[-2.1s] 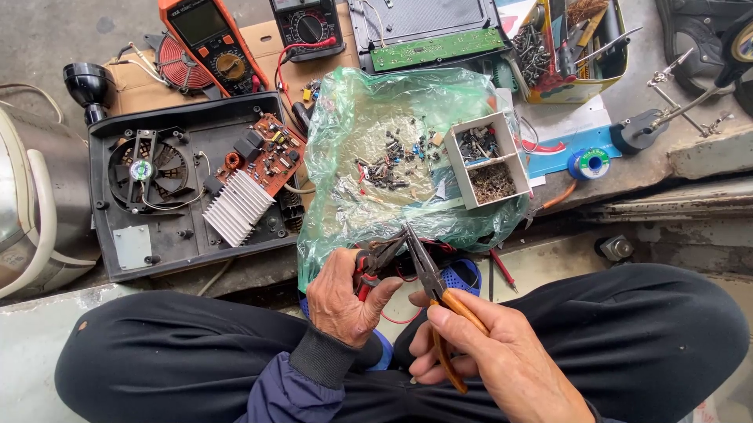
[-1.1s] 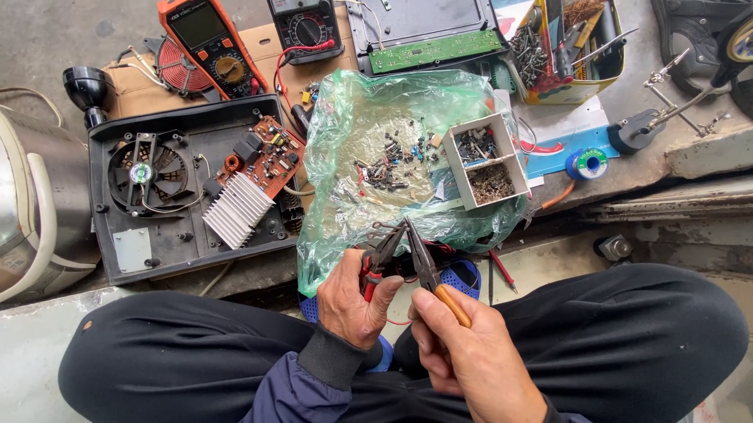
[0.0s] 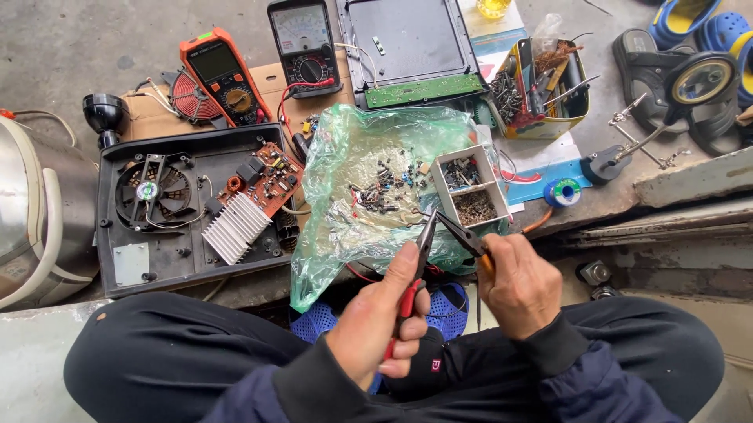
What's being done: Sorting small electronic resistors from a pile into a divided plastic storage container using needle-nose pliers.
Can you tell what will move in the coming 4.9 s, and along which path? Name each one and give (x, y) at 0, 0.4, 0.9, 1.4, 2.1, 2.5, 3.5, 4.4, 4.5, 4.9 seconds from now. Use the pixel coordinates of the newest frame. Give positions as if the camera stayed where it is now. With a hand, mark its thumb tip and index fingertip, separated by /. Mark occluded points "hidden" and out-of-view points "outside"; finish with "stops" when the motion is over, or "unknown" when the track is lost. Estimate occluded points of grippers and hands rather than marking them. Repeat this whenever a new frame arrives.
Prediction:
red and black needle-nose pliers: (414, 282) (399, 303) (368, 304) (366, 311) (372, 298) (364, 296) (359, 290) (371, 280) (379, 286) (381, 294)
orange-handled needle-nose pliers: (484, 256) (545, 232) (434, 298) (402, 290) (423, 310) (424, 315) (461, 313) (447, 262) (452, 247) (441, 247)
small component with looped wire leads: (429, 214) (423, 231) hidden hidden (385, 249) (387, 251) (413, 264) (391, 233) (398, 238) (403, 246)
left hand: (402, 243)/(420, 312) (393, 266)/(399, 334) (340, 271)/(378, 335) (341, 277)/(366, 344) (378, 307)/(376, 321) (382, 304)/(373, 297) (387, 308)/(358, 285) (387, 286)/(373, 299) (393, 292)/(384, 298) (395, 301)/(382, 313)
right hand: (488, 255)/(488, 233) (519, 220)/(532, 204) (436, 303)/(413, 305) (399, 294)/(387, 302) (419, 321)/(398, 328) (423, 328)/(399, 332) (460, 318)/(457, 354) (442, 268)/(419, 271) (440, 254)/(422, 246) (429, 255)/(415, 256)

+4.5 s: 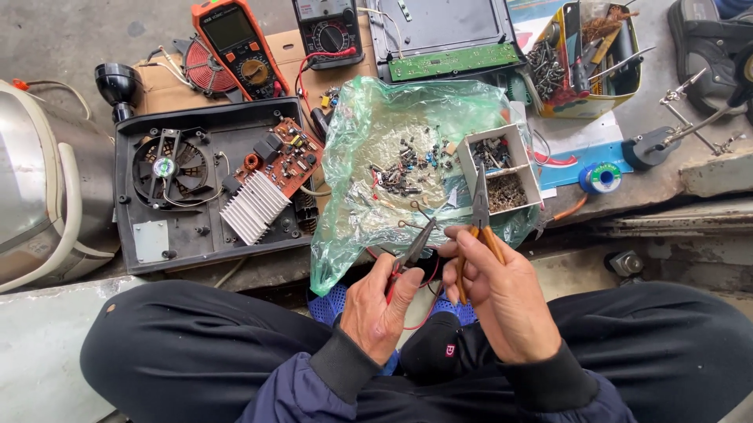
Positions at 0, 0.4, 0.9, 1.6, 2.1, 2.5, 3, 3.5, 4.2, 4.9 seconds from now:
red and black needle-nose pliers: (401, 268) (403, 277) (403, 283) (390, 284) (385, 217) (371, 208) (371, 208) (371, 208) (371, 208) (360, 202)
orange-handled needle-nose pliers: (481, 230) (470, 230) (474, 231) (470, 231) (486, 222) (485, 220) (453, 233) (434, 229) (457, 218) (480, 216)
small component with looped wire leads: (424, 219) (428, 227) (434, 233) (431, 237) (449, 220) (444, 219) (412, 235) (397, 237) (423, 221) (444, 212)
left hand: (417, 275)/(405, 281) (418, 285)/(403, 296) (411, 301)/(411, 273) (396, 302)/(390, 271) (389, 227)/(382, 211) (410, 224)/(426, 214) (390, 237)/(402, 218) (373, 240)/(382, 224) (360, 225)/(366, 218) (370, 211)/(358, 214)
right hand: (468, 238)/(448, 228) (457, 238)/(441, 239) (455, 242)/(446, 245) (454, 240)/(446, 242) (466, 223)/(465, 226) (469, 228)/(459, 226) (438, 243)/(426, 245) (422, 239)/(412, 240) (443, 226)/(436, 227) (462, 218)/(459, 220)

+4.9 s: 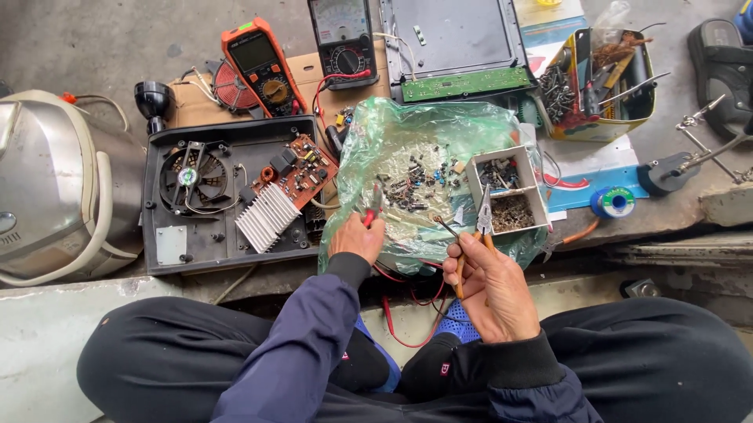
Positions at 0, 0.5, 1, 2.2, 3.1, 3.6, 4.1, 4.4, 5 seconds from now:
red and black needle-nose pliers: (371, 215) (386, 229) (379, 227) (369, 265) (369, 265) (397, 332) (406, 310) (402, 298) (393, 293)
orange-handled needle-nose pliers: (484, 235) (497, 228) (496, 238) (454, 275) (454, 272) (483, 249) (488, 248) (476, 252) (456, 269)
small component with looped wire leads: (448, 229) (466, 216) (449, 234) (418, 257) (417, 258) (440, 247) (447, 243) (431, 258) (423, 262)
left hand: (379, 224)/(368, 227) (384, 249)/(396, 248) (386, 249)/(394, 223) (402, 258)/(406, 245) (400, 259)/(404, 247) (401, 317)/(407, 302) (423, 323)/(417, 285) (409, 310)/(407, 271) (395, 301)/(391, 270)
right hand: (465, 236)/(462, 237) (481, 226)/(475, 227) (474, 243)/(465, 241) (430, 275)/(441, 265) (428, 275)/(436, 265) (465, 256)/(456, 255) (471, 253)/(465, 254) (447, 264)/(449, 258) (435, 274)/(440, 265)

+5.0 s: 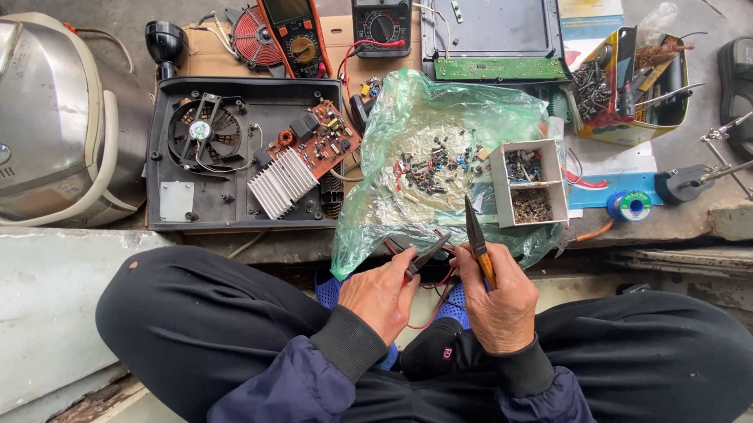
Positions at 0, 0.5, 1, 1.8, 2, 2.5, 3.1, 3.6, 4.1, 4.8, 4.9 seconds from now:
orange-handled needle-nose pliers: (481, 254) (483, 252) (484, 253) (501, 241) (491, 241) stops
left hand: (411, 281)/(409, 250) (422, 282)/(420, 258) (428, 285)/(426, 259) (430, 281)/(422, 265) (431, 283)/(423, 263) (435, 284)/(428, 265) (436, 285)/(435, 266) (439, 285)/(434, 266) (436, 284)/(426, 270) stops
right hand: (459, 257)/(465, 248) (460, 256)/(467, 246) (462, 255)/(469, 246) (478, 247)/(474, 236) (474, 245)/(465, 238) (468, 248)/(466, 241) stops

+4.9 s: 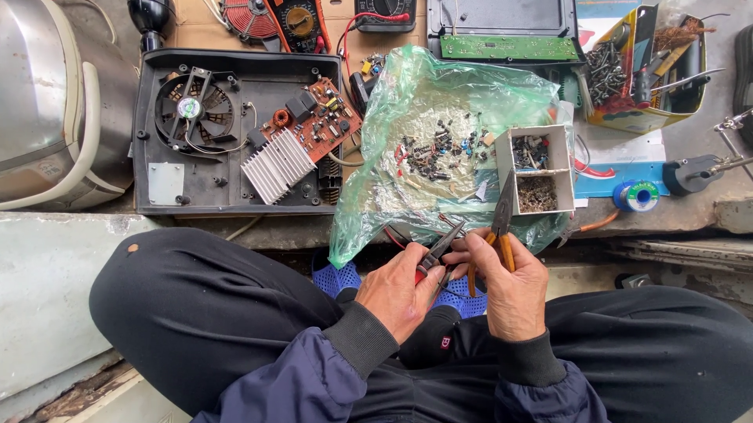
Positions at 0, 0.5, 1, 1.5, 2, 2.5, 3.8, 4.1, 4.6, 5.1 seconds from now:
red and black needle-nose pliers: (426, 264) (428, 266) (428, 266) (429, 264) (408, 236) (392, 192) stops
orange-handled needle-nose pliers: (498, 235) (496, 235) (498, 235) (494, 236) (508, 212) (518, 210) (494, 219) (488, 225) (489, 222) (493, 219)
small component with looped wire leads: (455, 227) (454, 229) (452, 227) (453, 225) (472, 203) (477, 201) (458, 220) (449, 227) stops
left hand: (437, 273)/(426, 262) (441, 277)/(434, 258) (443, 273)/(431, 265) (446, 269)/(440, 274) (420, 241)/(410, 226) (425, 192)/(427, 167) (455, 239)/(457, 226) (434, 236)/(439, 224) (441, 245)/(444, 229) (434, 242)/(438, 227)
right hand: (472, 242)/(470, 235) (470, 244)/(466, 237) (474, 241)/(470, 232) (463, 237)/(467, 229) (483, 213)/(482, 212) (500, 218)/(491, 212) (470, 231)/(465, 222) (462, 234)/(458, 231) (463, 232)/(459, 228) (468, 232)/(467, 219)

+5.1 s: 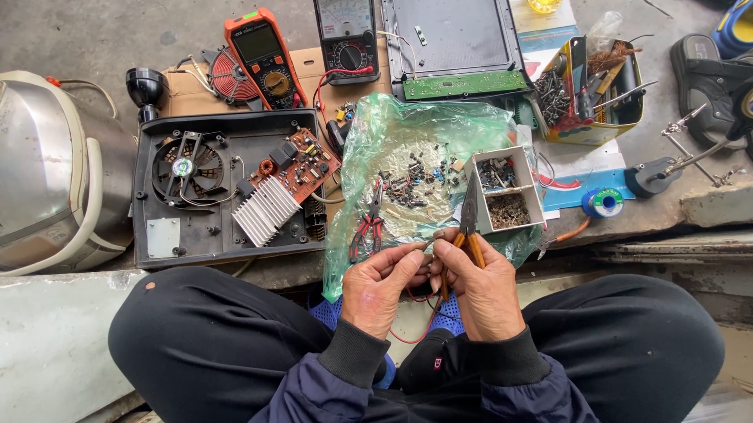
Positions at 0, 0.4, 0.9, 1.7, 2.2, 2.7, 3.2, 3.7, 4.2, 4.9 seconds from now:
left hand: (415, 261)/(418, 246) (419, 266)/(420, 249) (419, 264)/(421, 250) (424, 258)/(425, 250) (415, 260)/(420, 267) (419, 262)/(416, 269) (415, 257)/(413, 271) (422, 257)/(421, 270) (433, 267)/(422, 244) (423, 262)/(423, 251)
right hand: (444, 248)/(443, 236) (446, 246)/(441, 237) (448, 245)/(441, 236) (445, 245)/(447, 237) (440, 252)/(439, 244) (437, 261)/(439, 253) (436, 259)/(437, 251) (447, 249)/(445, 244) stops

